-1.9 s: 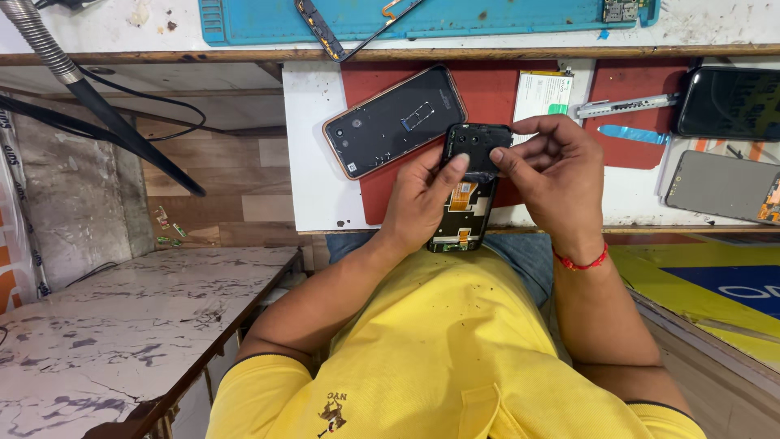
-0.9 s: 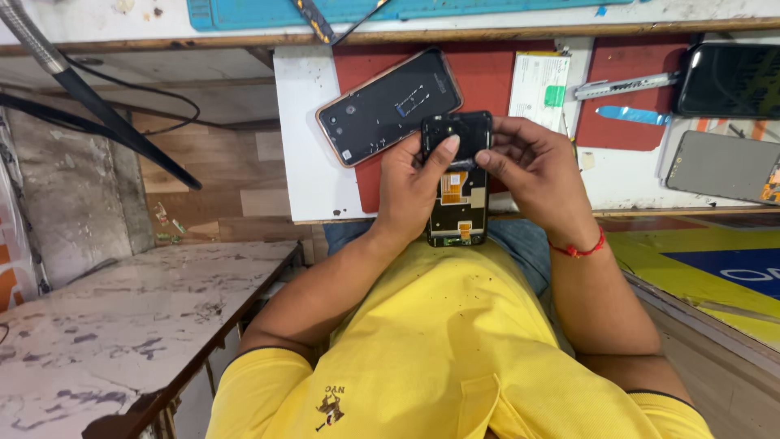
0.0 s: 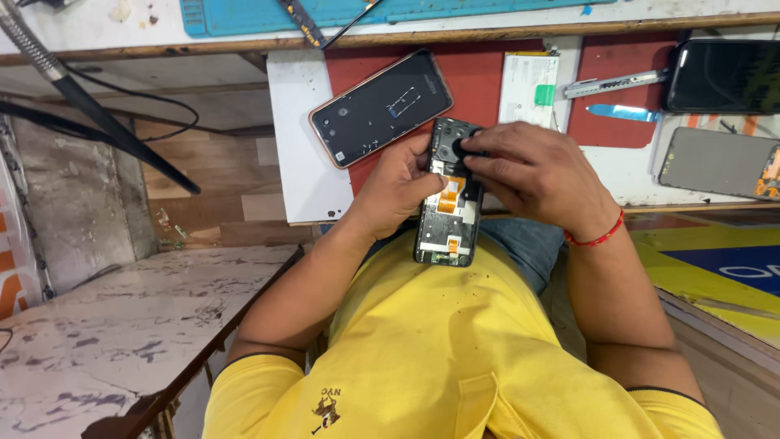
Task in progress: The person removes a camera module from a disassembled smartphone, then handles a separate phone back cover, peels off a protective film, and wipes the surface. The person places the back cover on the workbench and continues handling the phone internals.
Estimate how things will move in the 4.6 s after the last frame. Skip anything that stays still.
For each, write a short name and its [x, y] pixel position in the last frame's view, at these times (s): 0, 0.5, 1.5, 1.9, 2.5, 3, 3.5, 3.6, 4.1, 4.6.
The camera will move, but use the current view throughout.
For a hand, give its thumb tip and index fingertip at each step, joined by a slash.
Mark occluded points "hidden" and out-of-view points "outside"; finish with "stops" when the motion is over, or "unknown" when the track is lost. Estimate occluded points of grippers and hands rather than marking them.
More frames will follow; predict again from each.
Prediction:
opened smartphone chassis with exposed internals: [451, 194] [457, 196] [425, 148] [423, 158] [427, 158] [396, 167] [370, 146] [388, 143] [384, 167] [389, 187]
black plastic motherboard and camera cover: [458, 146] [457, 150] [493, 142] stops
white phone battery with green tab: [529, 93] [529, 93] [529, 93] [537, 74] [524, 92] [505, 115] stops
left hand: [449, 181]/[465, 144] [455, 188]/[470, 146] [409, 142]/[408, 112] [401, 127]/[406, 108] [405, 130]/[408, 113] [373, 140]/[374, 121] [341, 130]/[340, 113] [361, 125]/[356, 106] [336, 137]/[342, 119] [348, 152]/[395, 107]
right hand: [477, 176]/[469, 157] [473, 172]/[482, 168] [505, 115]/[556, 71] [517, 105]/[586, 49] [527, 107]/[538, 80] [557, 107]/[570, 92] [596, 147]/[613, 140] [579, 158]/[592, 155] [423, 216]/[429, 190] [413, 257]/[410, 243]

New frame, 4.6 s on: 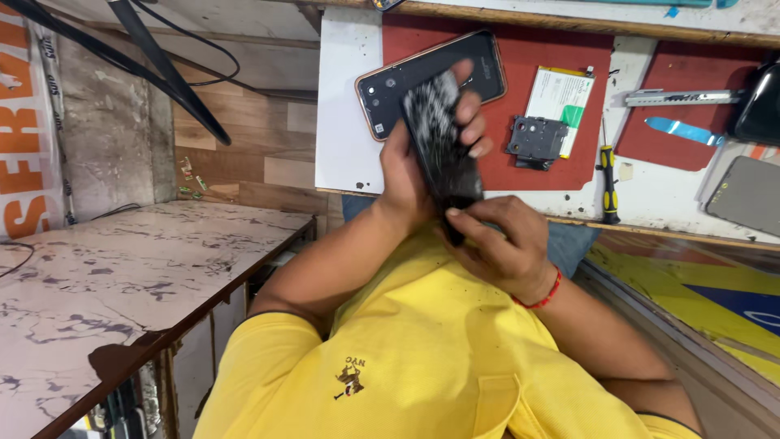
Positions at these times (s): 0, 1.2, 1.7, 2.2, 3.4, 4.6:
opened smartphone chassis with exposed internals: [442, 152] [365, 153] [363, 142] [368, 148] [380, 186] [379, 173]
pink phone back cover with black inner side: [430, 85] [441, 91] [452, 98] [458, 99] [451, 129] [457, 116]
small blue SIM tray: hidden [468, 98] [474, 109] [477, 110] hidden hidden
left hand: [409, 108]/[465, 71] [321, 123]/[331, 105] [322, 111]/[327, 100] [331, 117]/[338, 106] [361, 134]/[373, 125] [363, 131]/[370, 123]
right hand: [449, 229]/[453, 213] [488, 121]/[497, 111] [484, 136]/[495, 130] [507, 118]/[516, 90] [497, 137]/[439, 93] [498, 151]/[456, 75]

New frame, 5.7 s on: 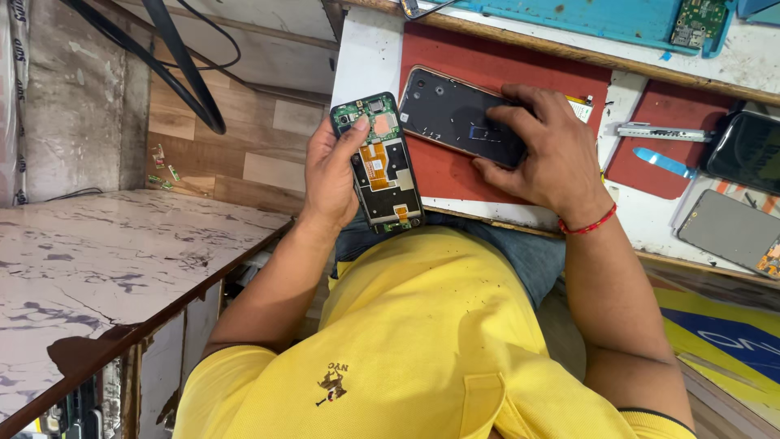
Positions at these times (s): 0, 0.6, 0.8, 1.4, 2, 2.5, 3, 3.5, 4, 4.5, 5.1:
opened smartphone chassis with exposed internals: [377, 165] [392, 141] [412, 135] [482, 121] [449, 128] stops
pink phone back cover with black inner side: [467, 118] [492, 119] [507, 128] [543, 128] [568, 97] [510, 104] [498, 143] [497, 140] [499, 142] [513, 143] [517, 141]
small blue SIM tray: [485, 133] [514, 140] [529, 154] [560, 157] [538, 114] hidden hidden hidden hidden hidden hidden
bunch of tiny screws: [433, 134] [461, 134] [479, 136] [508, 139] [503, 114] hidden hidden hidden hidden hidden hidden
left hand: [362, 120]/[369, 112] [380, 108]/[357, 78] [394, 103]/[372, 67] [449, 93]/[436, 55] [464, 55]/[497, 52] [470, 53]/[502, 45] [475, 57]/[513, 39] [477, 50]/[513, 39] [478, 55]/[516, 47] [450, 57]/[527, 45] [476, 53]/[539, 38]
right hand: [482, 159]/[494, 112] [507, 165]/[528, 100] [516, 175]/[553, 100] [545, 186]/[586, 106] [574, 113]/[652, 56] [542, 152]/[545, 144] [489, 187]/[496, 185] [491, 182]/[559, 211] [460, 225]/[506, 180] [493, 214]/[526, 168] [497, 212]/[521, 169]

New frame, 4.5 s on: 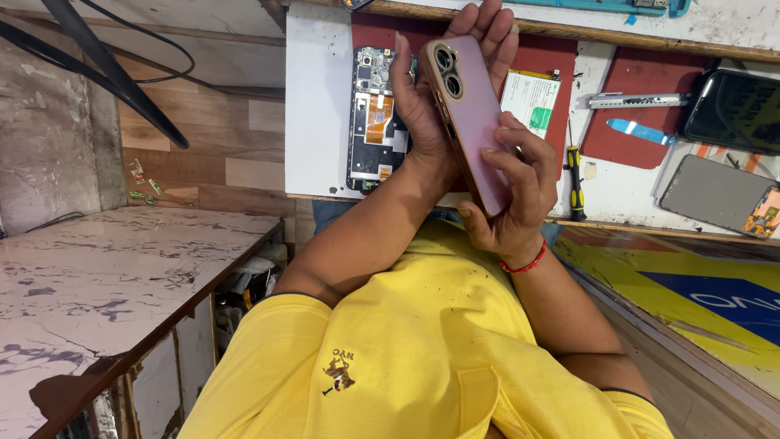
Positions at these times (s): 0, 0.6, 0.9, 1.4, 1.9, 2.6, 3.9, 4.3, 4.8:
pink phone back cover with black inner side: [472, 127] [476, 124] [517, 103] [494, 111] [510, 103] [519, 103] [483, 120] stops
small blue SIM tray: hidden hidden [484, 111] [482, 112] [481, 113] [426, 98] [429, 116] [454, 112] outside
bunch of tiny screws: hidden hidden [468, 70] [472, 74] [476, 77] [397, 65] [395, 80] [412, 79] outside
left hand: [398, 42]/[474, 21] [427, 35]/[489, 12] [443, 40]/[490, 13] [443, 43]/[497, 21] [452, 41]/[495, 21] [366, 35]/[409, 11] [352, 53]/[399, 31] [371, 47]/[421, 29] outside
right hand: [459, 203]/[489, 151] [462, 200]/[484, 153] [558, 193]/[543, 134] [502, 191]/[515, 140] [549, 193]/[532, 137] [616, 133]/[557, 97] outside/[687, 2] outside [685, 25]/outside

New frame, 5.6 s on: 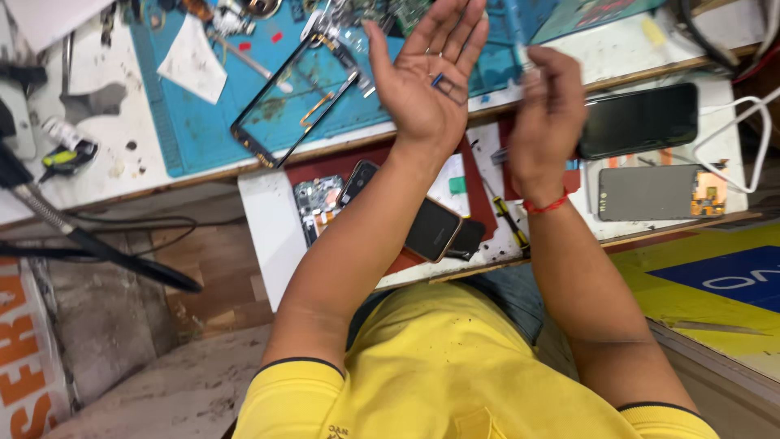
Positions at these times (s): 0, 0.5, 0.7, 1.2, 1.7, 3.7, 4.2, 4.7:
small blue SIM tray: [447, 88] [484, 55] [493, 55] [516, 53] [516, 53] [516, 53] [516, 53] hidden
bunch of tiny screws: [434, 54] [459, 30] hidden hidden hidden hidden hidden hidden
left hand: [363, 30]/[453, 10] [414, 8]/outside [429, 17]/outside [440, 18]/outside [464, 19]/outside unknown
right hand: [528, 73]/[532, 53] [512, 77]/[501, 56] [528, 55]/[526, 44] [518, 61]/[517, 50] [528, 58]/[529, 46] [533, 67]/[539, 55] [533, 67]/[540, 62] [445, 168]/[444, 156]

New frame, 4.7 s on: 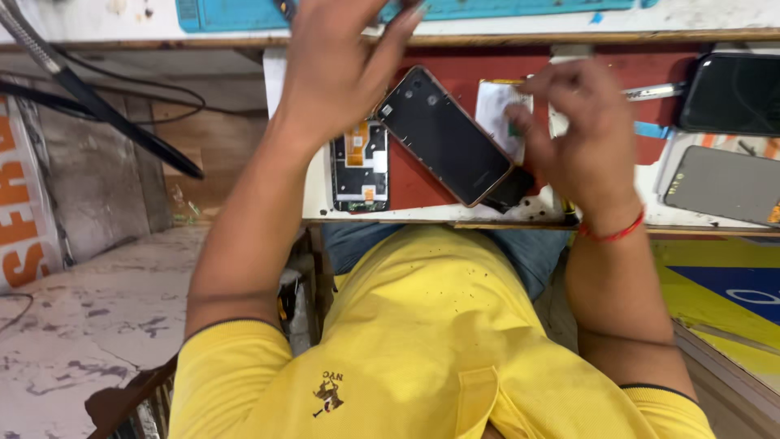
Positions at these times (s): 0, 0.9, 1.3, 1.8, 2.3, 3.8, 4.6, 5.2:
pink phone back cover with black inner side: [445, 135] [445, 135] [445, 135] [445, 135] [445, 135] [451, 150] [447, 149] [456, 148]
left hand: [412, 26]/[406, 12] [367, 161]/[365, 149] [370, 158]/[367, 146] [389, 152]/[390, 137] [391, 159]/[394, 136] [397, 132]/[398, 120] [385, 128]/[390, 125] [408, 121]/[404, 116]
right hand: [520, 111]/[526, 94] [392, 168]/[387, 164] [397, 155]/[402, 145] unknown

